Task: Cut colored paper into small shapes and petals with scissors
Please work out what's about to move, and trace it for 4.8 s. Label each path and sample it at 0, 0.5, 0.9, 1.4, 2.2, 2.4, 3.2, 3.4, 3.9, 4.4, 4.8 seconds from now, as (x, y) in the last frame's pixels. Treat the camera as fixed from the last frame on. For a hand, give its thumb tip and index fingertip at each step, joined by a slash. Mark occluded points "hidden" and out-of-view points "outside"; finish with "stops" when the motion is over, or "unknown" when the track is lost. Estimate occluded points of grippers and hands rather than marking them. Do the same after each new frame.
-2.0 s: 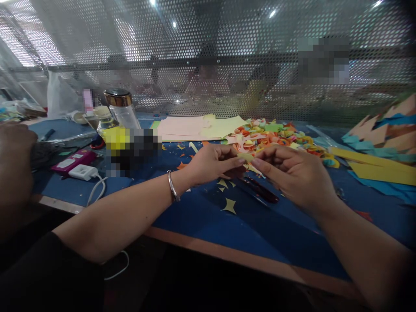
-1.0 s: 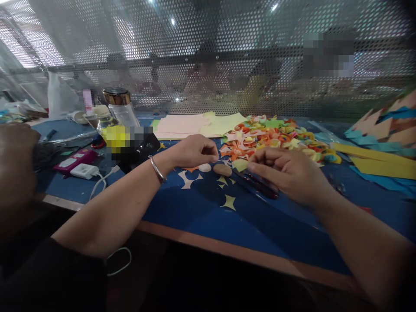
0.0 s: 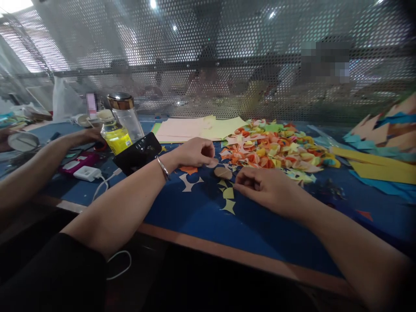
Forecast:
small pink paper petal: (212, 163) (237, 163) (237, 163) (244, 167) (244, 160) (243, 162) (245, 162) (244, 163) (246, 166) (240, 160) (241, 160)
left hand: (214, 165)/(211, 160) (239, 161)/(231, 161) (241, 166)/(240, 164) (254, 173)/(248, 169) (244, 166)/(242, 165) (243, 169)/(242, 164) (244, 171)/(245, 160) (246, 169)/(246, 162) (248, 171)/(247, 166) (246, 161)/(232, 161) (246, 164)/(235, 161)
right hand: (234, 186)/(240, 190) (242, 173)/(241, 171) (243, 172)/(243, 170) (246, 167)/(249, 168) (244, 165)/(247, 168) (246, 167)/(247, 170) (245, 171)/(249, 174) (245, 170)/(252, 175) (246, 172)/(255, 179) (251, 171)/(251, 167) (247, 173)/(245, 167)

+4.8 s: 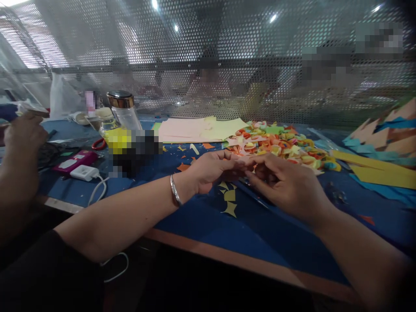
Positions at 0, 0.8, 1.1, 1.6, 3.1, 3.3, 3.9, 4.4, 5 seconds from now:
small pink paper petal: (243, 162) (252, 160) (254, 160) (253, 159) (248, 166) (251, 166) (255, 166) (249, 168) (249, 167)
left hand: (248, 165)/(237, 163) (259, 159)/(251, 160) (264, 167)/(254, 162) (260, 169)/(253, 163) (255, 176)/(249, 168) (265, 176)/(248, 177) (273, 180)/(246, 182) (254, 183)/(243, 185) (230, 197)/(232, 194)
right hand: (248, 174)/(246, 169) (251, 166)/(255, 167) (253, 164)/(256, 167) (250, 165)/(256, 166) (251, 167)/(253, 169) (252, 167)/(255, 170) (255, 167)/(256, 176) (255, 164)/(259, 173) (254, 164)/(257, 172)

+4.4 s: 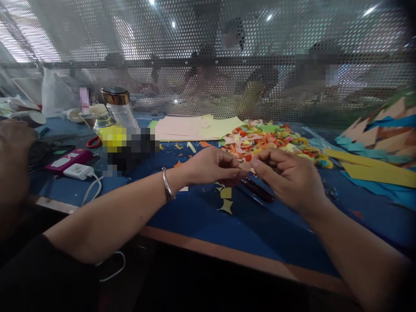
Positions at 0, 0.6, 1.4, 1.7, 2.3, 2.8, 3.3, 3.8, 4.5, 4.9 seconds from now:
small yellow paper petal: (226, 193) (229, 193) (243, 167) (242, 172) (238, 172) (235, 173) (232, 178) (235, 177) (237, 167) (239, 169)
small pink paper petal: (245, 166) (245, 165) (246, 162) (244, 163) (241, 166) (240, 167) (238, 172) hidden hidden hidden
left hand: (250, 180)/(239, 183) (226, 194)/(228, 192) (245, 163)/(235, 157) (243, 168)/(235, 157) (238, 171)/(235, 158) (235, 174)/(232, 163) (233, 178)/(235, 167) (243, 173)/(239, 164) (239, 167)/(233, 160) (245, 168)/(236, 163)
right hand: (250, 162)/(255, 171) (250, 162)/(253, 169) (252, 162)/(254, 170) (249, 165)/(251, 172) (247, 164)/(249, 172) (242, 167)/(247, 178) (239, 170)/(247, 184) (239, 174)/(246, 183) (244, 165)/(246, 173) (241, 167)/(246, 173)

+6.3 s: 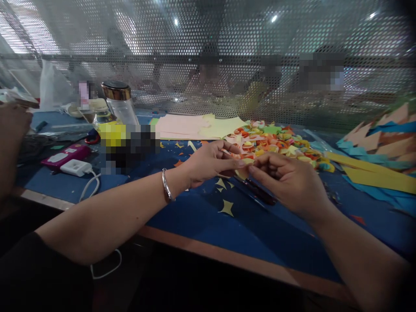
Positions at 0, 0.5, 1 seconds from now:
left hand: (249, 165)/(240, 155) (249, 171)/(233, 154) (247, 170)/(229, 156)

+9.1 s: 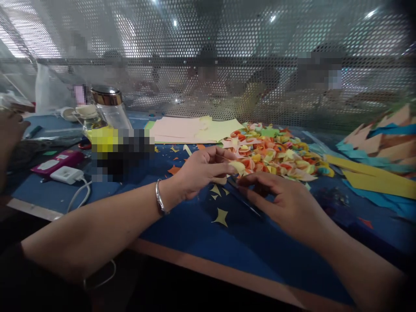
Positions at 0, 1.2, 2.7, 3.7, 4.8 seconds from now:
left hand: (239, 169)/(233, 161) (239, 171)/(232, 160) (240, 161)/(226, 161) (241, 158)/(227, 165) (239, 162)/(230, 170)
right hand: (243, 188)/(239, 189) (241, 172)/(242, 176) (241, 177)/(242, 177) (245, 176)/(246, 180) (248, 175)/(247, 180)

